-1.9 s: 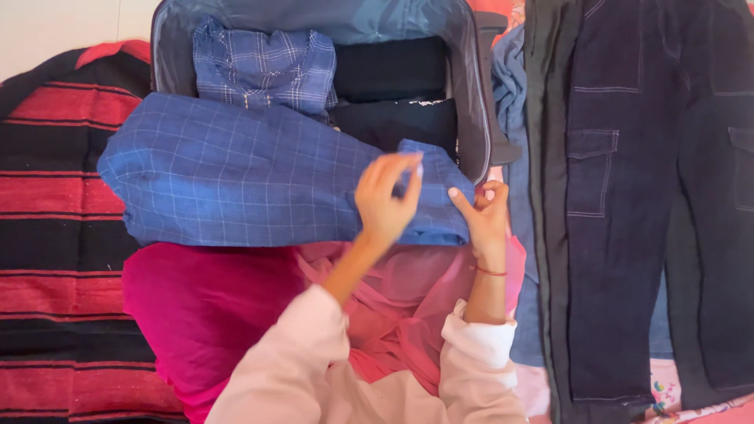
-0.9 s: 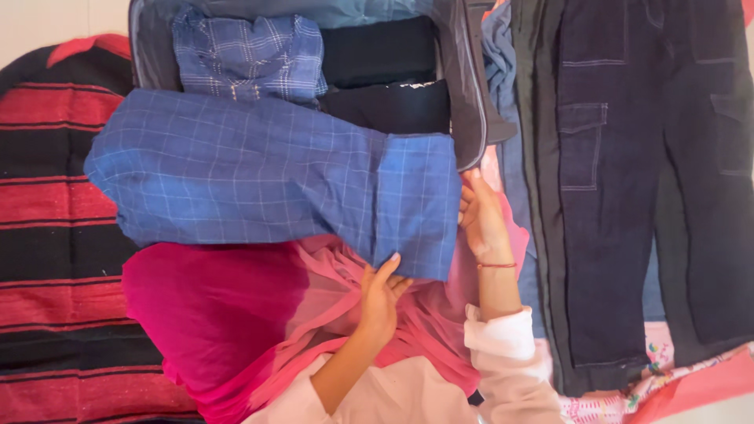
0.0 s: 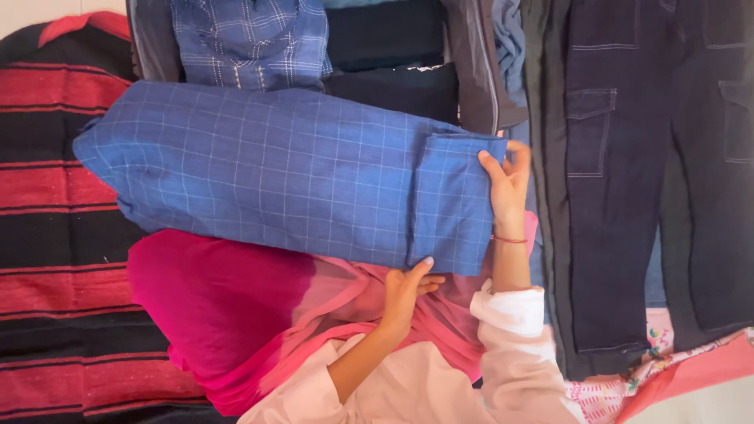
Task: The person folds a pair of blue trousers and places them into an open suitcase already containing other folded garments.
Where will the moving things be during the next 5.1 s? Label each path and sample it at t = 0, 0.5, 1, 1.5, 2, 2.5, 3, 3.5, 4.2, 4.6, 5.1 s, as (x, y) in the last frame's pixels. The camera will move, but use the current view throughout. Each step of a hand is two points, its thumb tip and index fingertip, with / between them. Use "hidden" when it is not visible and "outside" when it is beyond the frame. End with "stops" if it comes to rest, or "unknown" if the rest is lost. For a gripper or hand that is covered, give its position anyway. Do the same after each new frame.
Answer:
blue checked trousers: (289, 174) (288, 177) (287, 175) (300, 176) (264, 171) (265, 176) (267, 171) (268, 170) (266, 170) (272, 172) (267, 168)
left hand: (429, 261)/(435, 269) (424, 261)/(443, 278) (416, 199)/(418, 159) (441, 210)/(435, 163) (389, 167)/(400, 144) (355, 162)/(383, 159) (353, 162)/(387, 163) (351, 158)/(385, 157) (348, 159)/(382, 156) (360, 144)/(383, 152) (402, 143)/(374, 76)
right hand: (485, 154)/(498, 145) (463, 218)/(474, 159) (457, 229)/(477, 153) (442, 240)/(481, 155) (379, 224)/(390, 140) (378, 168)/(395, 122) (423, 122)/(422, 118) (415, 101)/(418, 99) (396, 197)/(425, 145) (390, 198)/(407, 148) (396, 203)/(405, 152)

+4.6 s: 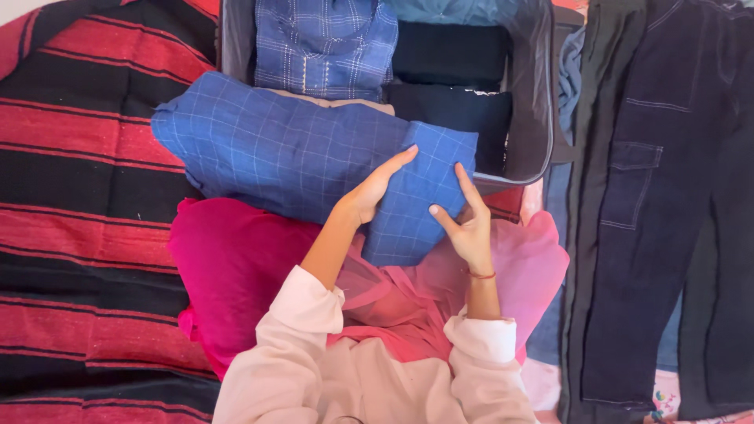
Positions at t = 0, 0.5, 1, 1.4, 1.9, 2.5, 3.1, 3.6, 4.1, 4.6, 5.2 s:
blue checked trousers: (320, 163) (319, 158) (322, 151) (329, 155) (338, 175) (369, 201) (364, 201) (366, 195) (352, 203) (405, 288) (399, 279)
left hand: (412, 151)/(429, 164) (456, 158)/(443, 90) (465, 134)/(456, 114) (471, 148)/(468, 127) (437, 215)/(432, 166) (452, 233)/(459, 193) (240, 188)/(218, 145) (244, 164)/(221, 133) (189, 177)/(122, 144) (250, 258)/(226, 262) (479, 346)/(490, 317)
right hand: (429, 210)/(455, 164) (432, 215)/(452, 167) (433, 203)/(486, 159) (425, 201)/(438, 181) (434, 221)/(448, 198) (461, 254)/(502, 211) (464, 251)/(505, 208) (465, 242)/(502, 199) (536, 273)/(595, 227) (531, 288)/(565, 255) (523, 335)/(561, 299)

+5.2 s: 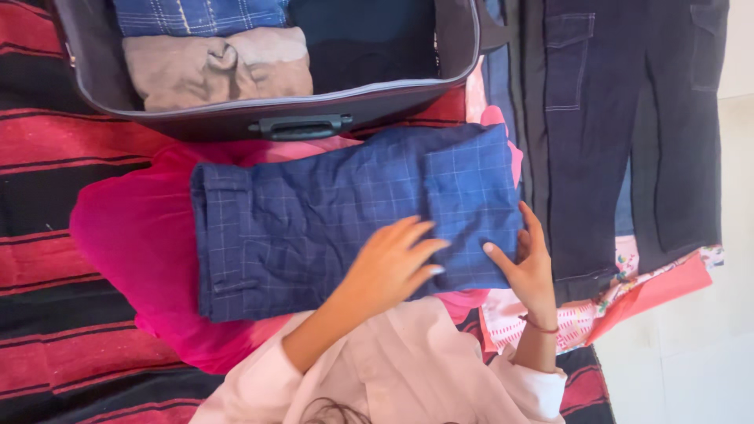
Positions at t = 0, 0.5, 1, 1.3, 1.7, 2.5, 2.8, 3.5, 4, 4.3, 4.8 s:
blue checked trousers: (353, 221) (360, 224) (329, 231) (313, 231) (313, 229) (312, 233) (313, 231) (309, 230) stops
left hand: (441, 270)/(447, 240) (470, 272)/(469, 199) (347, 188)/(398, 177) (330, 197)/(382, 200) (355, 193)/(349, 178) (414, 279)/(402, 226) (408, 296)/(403, 240) (408, 295)/(401, 237) (406, 294)/(401, 238) (375, 243)/(373, 213) (410, 165)/(381, 149)
right hand: (486, 248)/(518, 204) (480, 263)/(512, 214) (418, 272)/(394, 245) (380, 296)/(362, 270) (399, 289)/(373, 265) (427, 177)/(423, 162) (399, 147)/(394, 140) (369, 154)/(362, 136) (354, 198)/(344, 162) (378, 193)/(382, 176) (411, 286)/(410, 266)

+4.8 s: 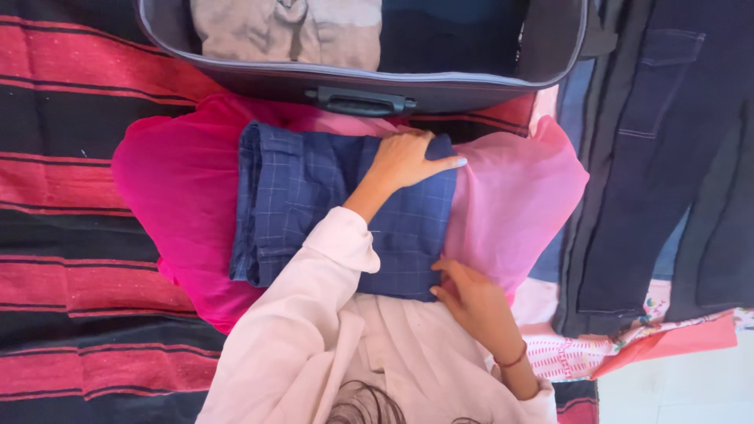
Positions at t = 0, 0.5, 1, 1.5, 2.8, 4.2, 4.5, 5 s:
blue checked trousers: (342, 203) (345, 203) (344, 203) (342, 204) (343, 206) (391, 207) (400, 203) (401, 211)
left hand: (458, 161)/(430, 136) (447, 135)/(428, 114) (446, 139)/(425, 115) (443, 138)/(423, 115) (428, 156)/(412, 113) (377, 212)/(358, 198) (429, 216)/(443, 202) (426, 192)/(411, 143)
right hand: (435, 289)/(438, 268) (454, 273)/(448, 263) (439, 290)/(442, 261) (446, 280)/(444, 276) (446, 338)/(444, 330) (418, 206)/(399, 193) (443, 206)/(428, 198) (433, 209)/(454, 193)

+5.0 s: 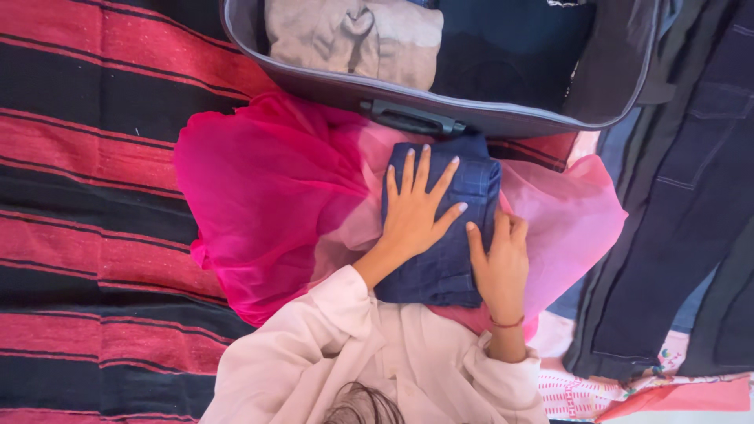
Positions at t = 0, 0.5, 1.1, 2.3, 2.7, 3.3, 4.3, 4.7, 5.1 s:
blue checked trousers: (438, 221) (435, 226) (473, 231) (421, 220) (445, 264) (515, 246) (514, 47) (503, 48) (505, 45)
left hand: (464, 206)/(456, 158) (457, 211)/(444, 162) (422, 220)/(403, 180) (416, 188)/(445, 194) (447, 245)/(470, 258) (426, 168)/(444, 194) (480, 6)/(446, 9) (461, 7)/(441, 26) (461, 9)/(428, 21)
right hand: (471, 223)/(492, 211) (447, 237)/(479, 207) (475, 269)/(494, 251) (382, 235)/(376, 182) (430, 290)/(410, 208) (570, 274)/(626, 212) (565, 16)/outside (585, 3)/(620, 2) (605, 7)/outside

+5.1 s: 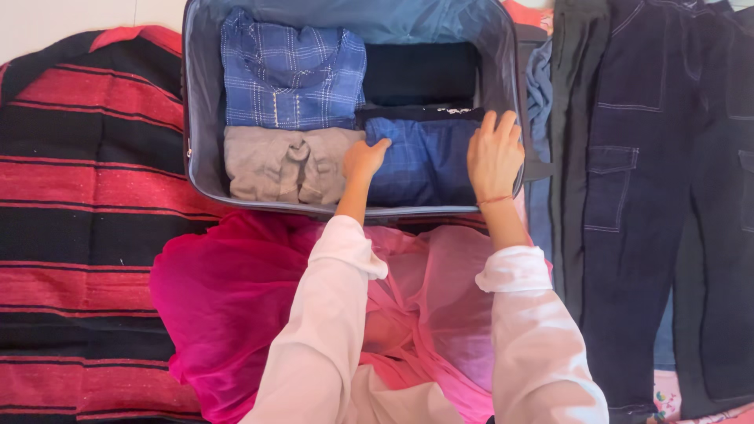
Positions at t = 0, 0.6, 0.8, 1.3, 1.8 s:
left hand: (388, 140)/(367, 150) (391, 197)/(372, 125) (382, 189)/(371, 128) (380, 201)/(369, 147) (379, 205)/(375, 131)
right hand: (479, 131)/(490, 123) (459, 159)/(480, 124) (469, 162)/(478, 132) (452, 126)/(455, 114) (455, 145)/(467, 109)

